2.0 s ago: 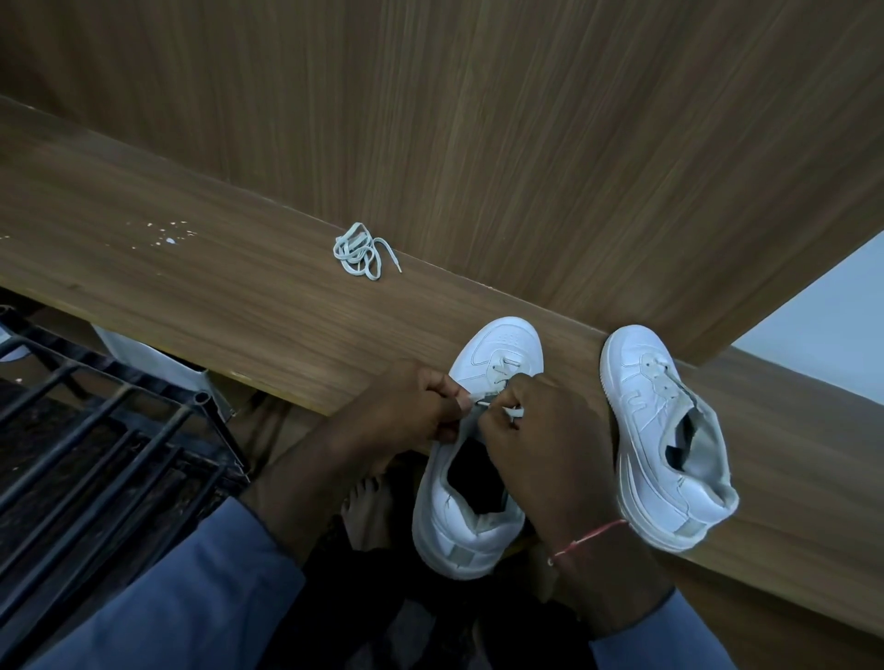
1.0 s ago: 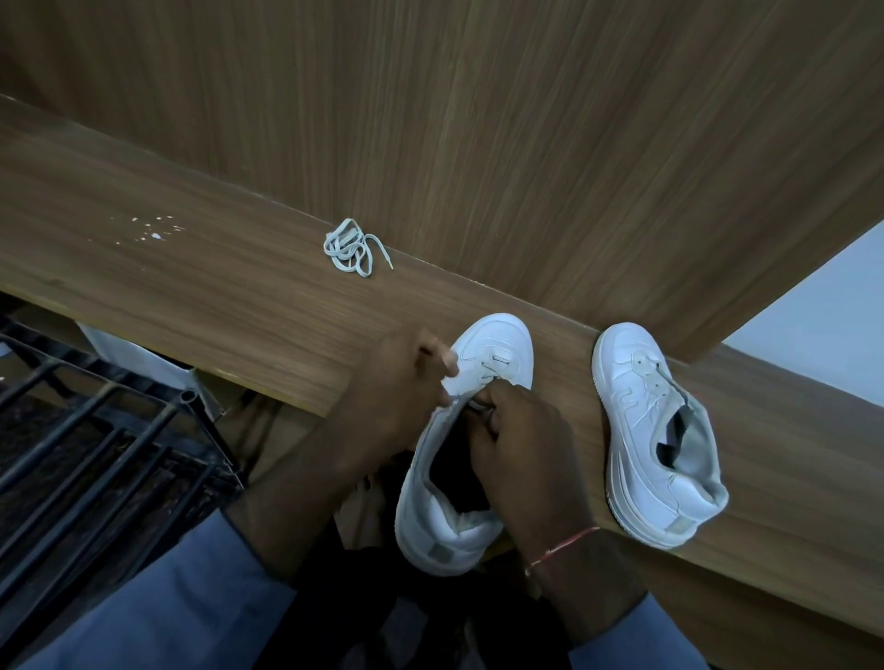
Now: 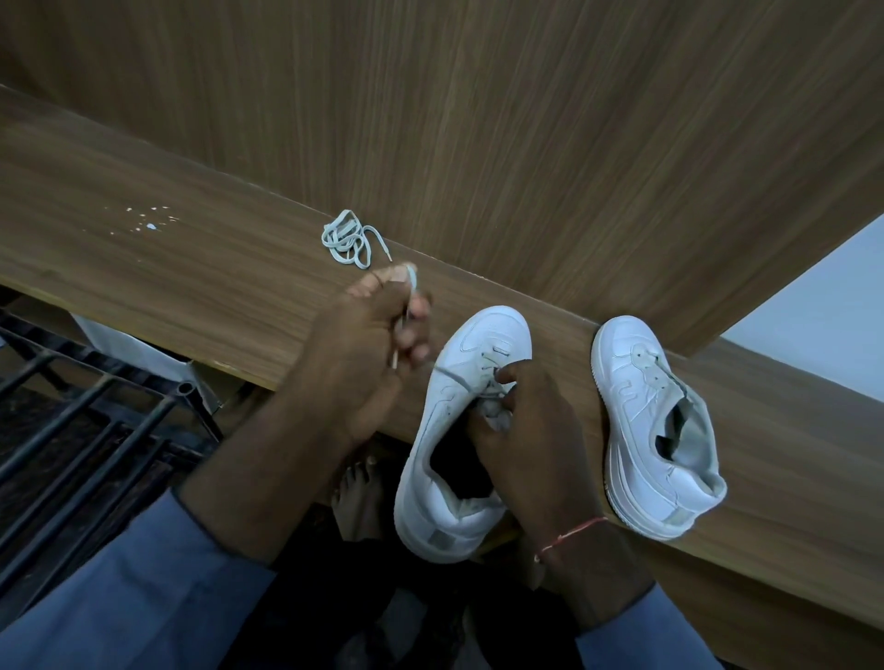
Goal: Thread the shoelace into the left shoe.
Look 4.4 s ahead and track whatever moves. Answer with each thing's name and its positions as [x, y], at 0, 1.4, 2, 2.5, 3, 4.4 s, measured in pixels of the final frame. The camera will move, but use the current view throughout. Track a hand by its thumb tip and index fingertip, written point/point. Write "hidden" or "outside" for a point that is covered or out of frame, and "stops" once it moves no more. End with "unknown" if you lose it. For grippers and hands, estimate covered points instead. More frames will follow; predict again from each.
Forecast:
white shoelace: [472, 381] [474, 381] [490, 386] [494, 395] [484, 376] [478, 368]
left hand: [411, 274]/[416, 285] [444, 317]/[460, 342] [485, 379]/[465, 397] [480, 389]/[467, 404] [481, 368]/[476, 380] [474, 370]/[469, 382]
right hand: [470, 407]/[491, 372] [477, 404]/[504, 400] [500, 380]/[522, 415] [493, 396]/[503, 437] [492, 400]/[498, 411] [501, 387]/[496, 395]

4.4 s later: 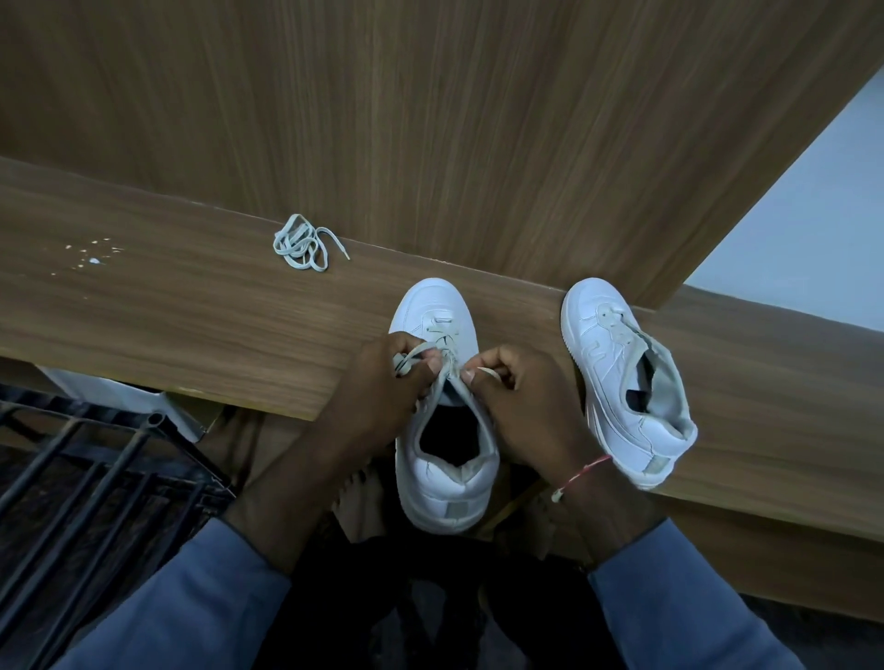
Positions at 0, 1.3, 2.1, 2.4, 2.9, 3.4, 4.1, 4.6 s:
left hand: [438, 355]/[434, 367] [430, 362]/[433, 372] [428, 371]/[416, 386] [424, 366]/[404, 375] [431, 369]/[431, 381] [432, 363]/[415, 385] [347, 318]/[334, 347] [435, 297]/[460, 280]
right hand: [467, 367]/[463, 376] [463, 376]/[458, 386] [465, 374]/[461, 381] [466, 366]/[463, 377] [456, 380]/[453, 381] [454, 371]/[451, 373] [516, 357]/[502, 352] [449, 341]/[439, 333]

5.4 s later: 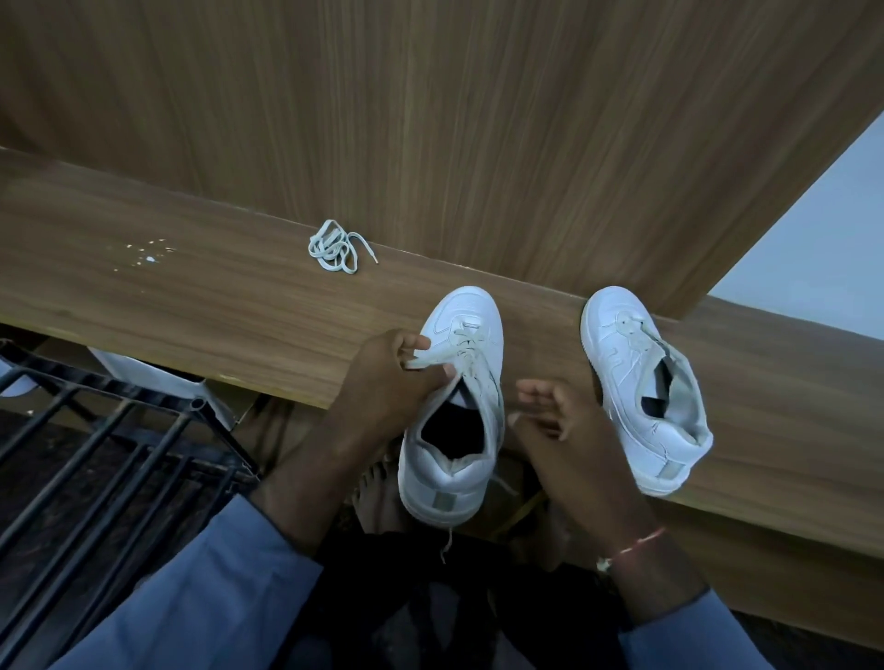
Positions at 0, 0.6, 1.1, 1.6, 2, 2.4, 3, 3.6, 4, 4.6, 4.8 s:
white sneaker: [454, 405] [456, 406] [460, 407] [452, 399] [446, 378] [446, 378] [446, 378] [446, 378] [446, 378] [456, 415] [478, 428]
white shoelace: [453, 355] [469, 380] [487, 384] [591, 422] [623, 490] [531, 510] [659, 489] [458, 359] [566, 354] [505, 377] [515, 354]
left hand: [453, 367]/[432, 342] [446, 400]/[483, 347] [498, 391]/[489, 392] [482, 371]/[479, 382] [603, 502]/[589, 516] [448, 427]/[479, 344] [637, 546]/[677, 528] [528, 416]/[538, 426] [543, 405]/[542, 410] [501, 369]/[513, 375] [506, 398]/[525, 379]
right hand: [512, 414]/[509, 384] [455, 395]/[465, 382] [501, 378]/[488, 405] [752, 493]/[729, 524] [661, 492]/[641, 547] [607, 557]/[602, 620] [730, 472]/[695, 490] [558, 421]/[538, 461] [615, 295]/[586, 321] [530, 333]/[533, 396] [550, 309]/[552, 360]

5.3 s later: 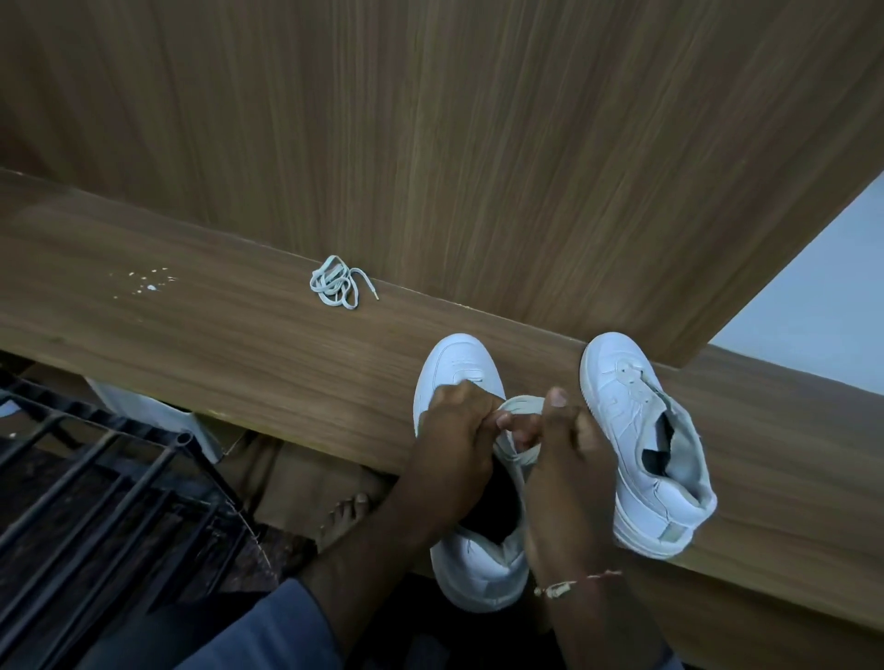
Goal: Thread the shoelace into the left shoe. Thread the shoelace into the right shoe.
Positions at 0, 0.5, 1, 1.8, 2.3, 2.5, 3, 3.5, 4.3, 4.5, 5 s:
white sneaker: [470, 472] [463, 466] [463, 463] [463, 462] [463, 460] [464, 461] [460, 461] [404, 388] [392, 363] stops
white shoelace: [514, 419] [502, 437] [478, 427] [479, 437] [478, 428] [476, 430] [401, 361] stops
white shoelace: [337, 283] [337, 283] [337, 283] [337, 283] [337, 283] [337, 283] [337, 283] [337, 283] [349, 272] [371, 284] [473, 262]
left hand: [501, 410]/[502, 437] [486, 453]/[497, 470] [474, 468]/[479, 467] [484, 447]/[464, 410] [480, 442]/[481, 416] [486, 440]/[467, 409] [466, 480]/[435, 429] [372, 376]/[380, 375] [363, 298]/[357, 277] [364, 302]/[368, 305] [464, 277]/[471, 274]
right hand: [556, 385]/[524, 428] [502, 442]/[492, 430] [500, 475]/[454, 465] [497, 460]/[493, 448] [491, 461]/[489, 463] [487, 458]/[500, 460] [478, 484]/[494, 451] [357, 430]/[414, 368] [349, 438]/[410, 345] [348, 441]/[409, 346] [489, 380]/[513, 349]

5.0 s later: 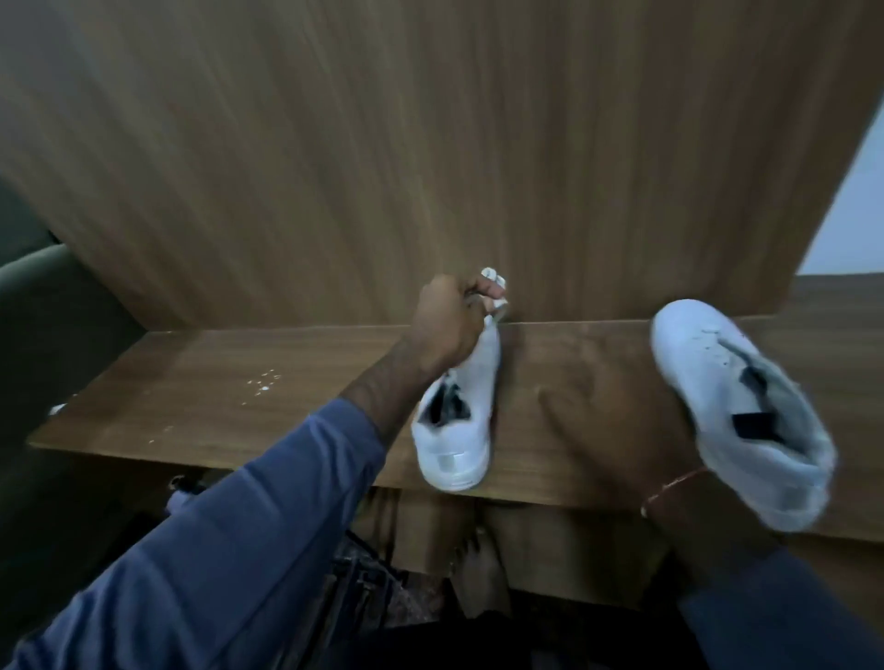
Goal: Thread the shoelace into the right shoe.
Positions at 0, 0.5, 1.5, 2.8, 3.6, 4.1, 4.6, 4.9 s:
white sneaker: [743, 412] [701, 419] [646, 465] [646, 465] [646, 465] [646, 465] [627, 479] [601, 508]
white shoelace: [493, 287] [662, 483] [689, 374] [756, 400] [680, 387] [751, 411] [757, 411] [751, 418]
left hand: [488, 303]/[495, 298] [656, 413]/[670, 405] [606, 443]/[591, 393] [596, 463]/[591, 462] [603, 424]/[611, 424] [589, 416]/[610, 427] [601, 480]/[585, 418] [579, 478]/[583, 429]
right hand: [536, 389]/[554, 353] [704, 428]/[712, 405] [724, 343]/[726, 336] [643, 396]/[641, 356] [688, 366]/[670, 360] [613, 418]/[590, 402] [665, 433]/[664, 429] [644, 459]/[630, 459]

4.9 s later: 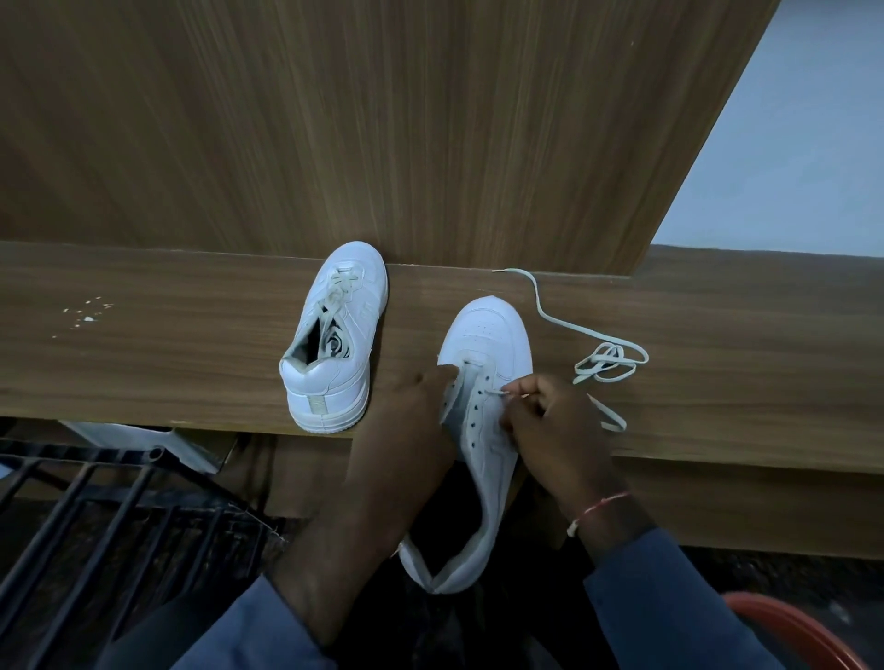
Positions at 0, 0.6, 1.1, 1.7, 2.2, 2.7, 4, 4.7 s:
left hand: [452, 415]/[461, 368] [478, 375]/[481, 363] [472, 373]/[474, 366] [471, 367]/[471, 358] [421, 344]/[427, 356] [473, 369]/[465, 347] [463, 353]/[464, 362] [459, 343]/[454, 359]
right hand: [513, 397]/[500, 396] [509, 376]/[505, 385] [501, 374]/[496, 386] [486, 368]/[490, 381] [515, 359]/[515, 370] [480, 354]/[473, 357] [474, 360]/[472, 369] [471, 360]/[470, 369]

